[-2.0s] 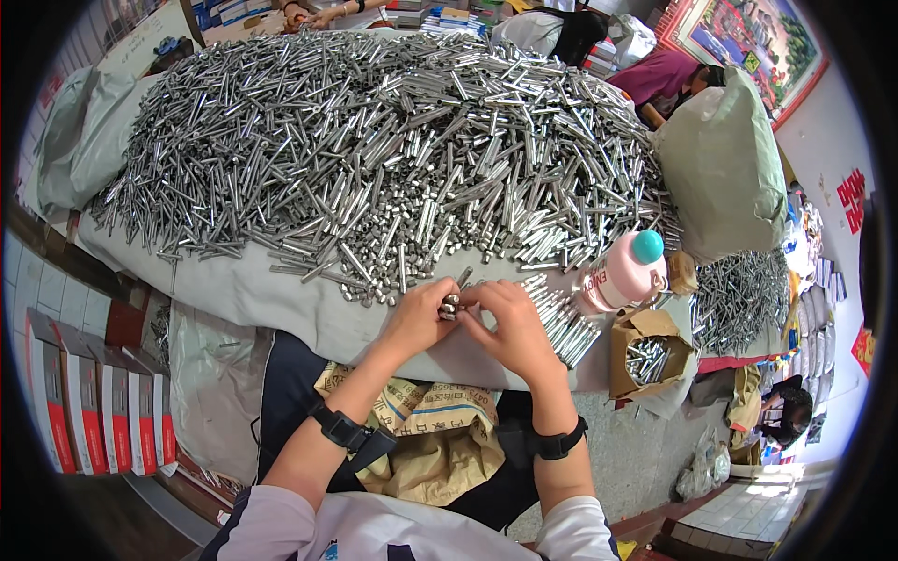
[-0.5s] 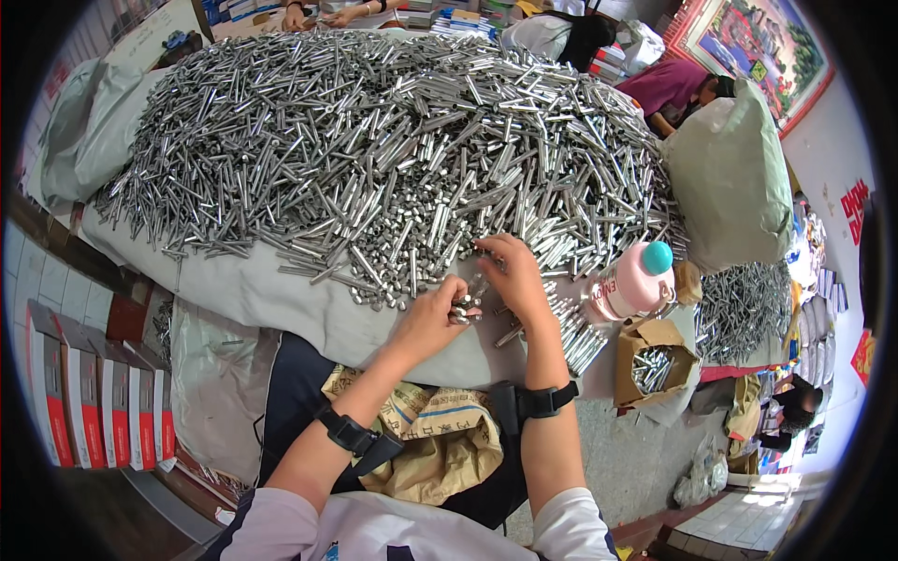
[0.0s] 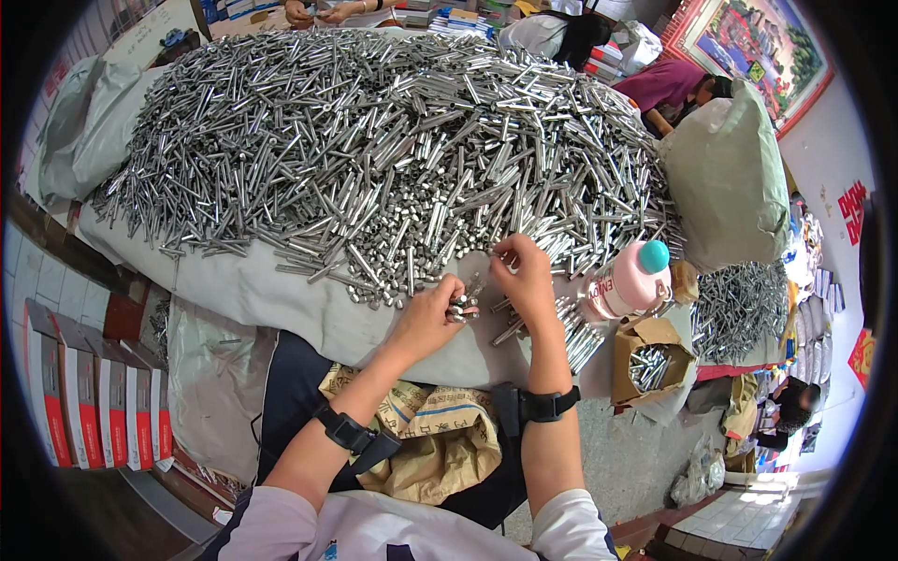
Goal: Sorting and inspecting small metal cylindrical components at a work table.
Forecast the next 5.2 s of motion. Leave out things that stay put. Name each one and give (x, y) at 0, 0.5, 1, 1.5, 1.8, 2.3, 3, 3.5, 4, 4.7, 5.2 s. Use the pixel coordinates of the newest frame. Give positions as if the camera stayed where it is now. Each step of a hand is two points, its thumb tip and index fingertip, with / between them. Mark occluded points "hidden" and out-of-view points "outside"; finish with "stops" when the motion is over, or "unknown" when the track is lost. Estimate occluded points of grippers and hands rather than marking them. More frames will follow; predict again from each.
right hand: (498, 262)/(495, 249) (481, 299)/(477, 285) (470, 307)/(464, 294) (477, 304)/(481, 294) (478, 308)/(487, 297) (479, 304)/(487, 294) (470, 315)/(481, 302) (484, 308)/(488, 294) (471, 308)/(482, 300) (472, 311)/(479, 301) (479, 304)/(479, 293)

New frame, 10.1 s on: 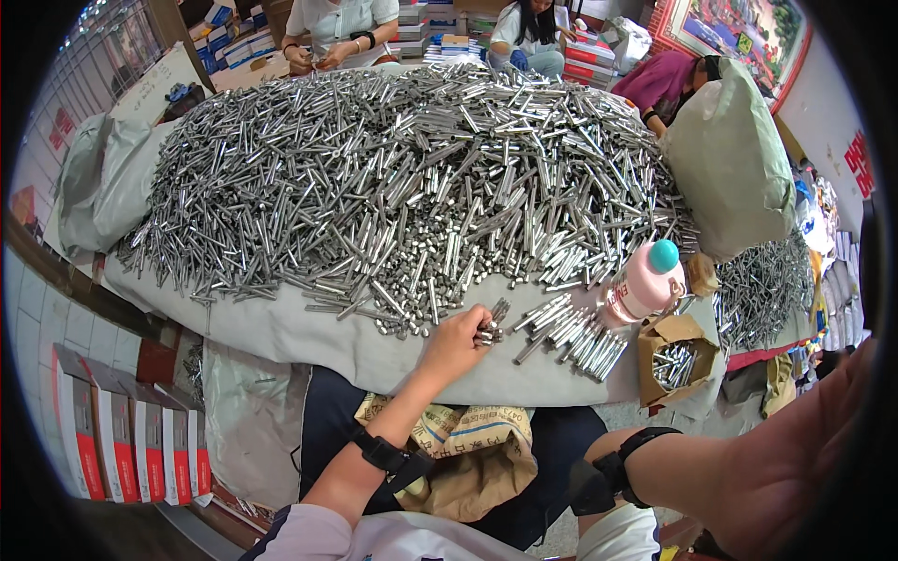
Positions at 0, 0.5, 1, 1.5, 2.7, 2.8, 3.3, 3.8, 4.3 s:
left hand: (501, 336)/(483, 325) (500, 337)/(484, 323) (504, 337)/(486, 324) (500, 335)/(481, 323) (491, 340)/(482, 322) (486, 342)/(482, 320) (481, 339)/(478, 311) (486, 335)/(478, 314) (489, 336)/(478, 318)

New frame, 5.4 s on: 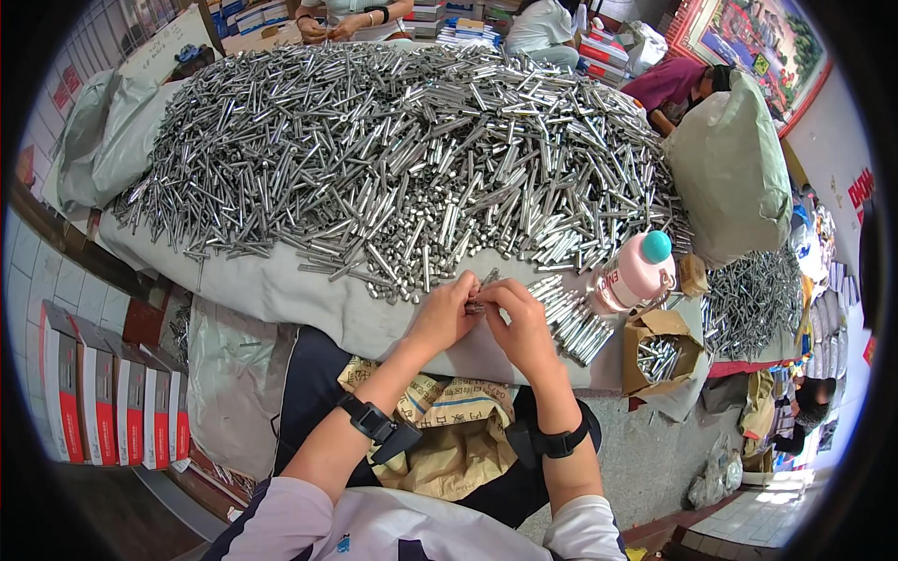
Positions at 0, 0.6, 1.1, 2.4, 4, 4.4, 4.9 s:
right hand: (488, 308)/(482, 297) (492, 294)/(490, 284) (492, 294)/(495, 287) (495, 294)/(498, 288) (480, 268)/(476, 255) (508, 251)/(512, 243) (496, 302)/(492, 289)

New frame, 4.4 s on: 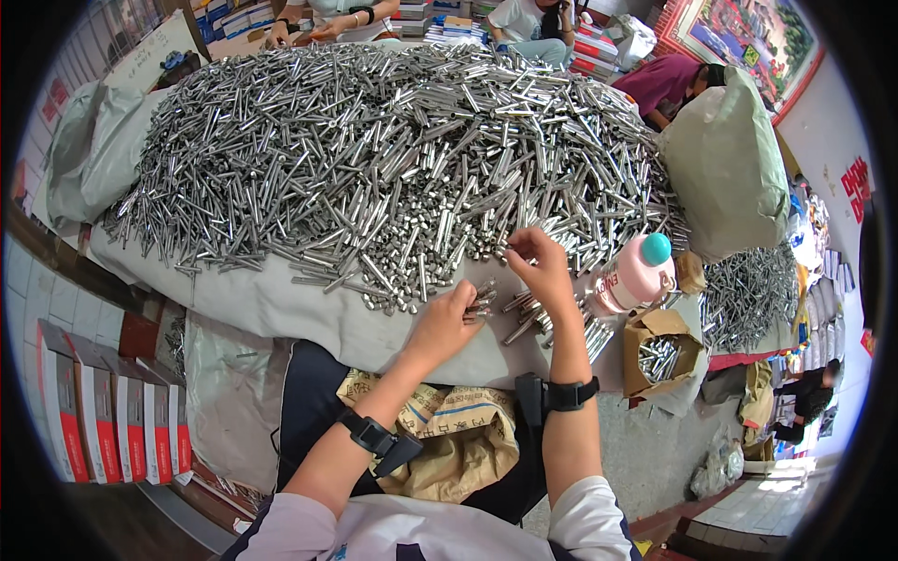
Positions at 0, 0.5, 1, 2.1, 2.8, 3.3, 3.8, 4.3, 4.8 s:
right hand: (505, 256)/(509, 247) (494, 309)/(490, 296) (492, 304)/(490, 293) (494, 306)/(495, 297) (490, 303)/(506, 310) (490, 303)/(505, 309) (490, 310)/(490, 303) (489, 314)/(486, 304) (484, 299)/(491, 294)

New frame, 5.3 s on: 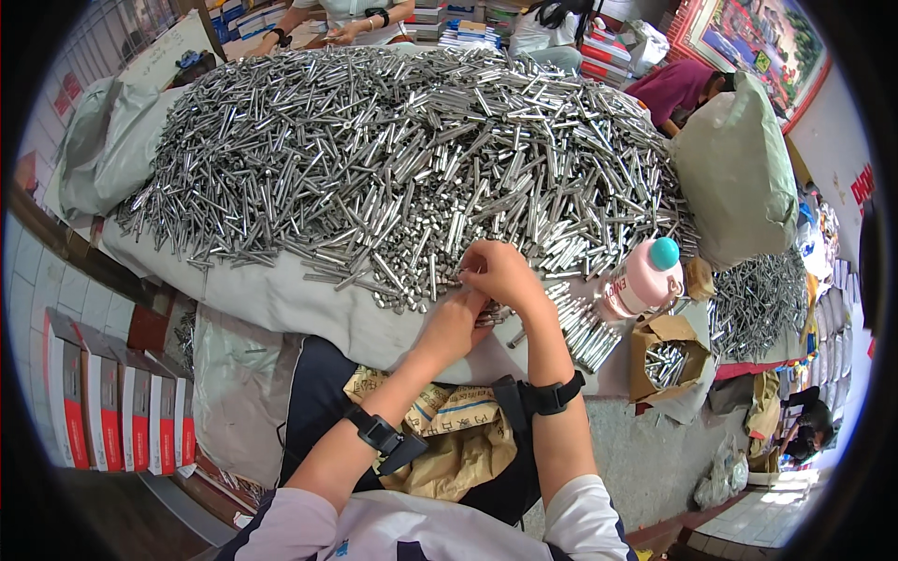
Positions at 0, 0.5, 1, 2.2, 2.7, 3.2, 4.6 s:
right hand: (466, 274)/(470, 261) (467, 270)/(465, 261) (509, 283)/(500, 270) (506, 318)/(504, 306) (502, 323)/(500, 307) (490, 324)/(489, 307) (499, 326)/(492, 312)

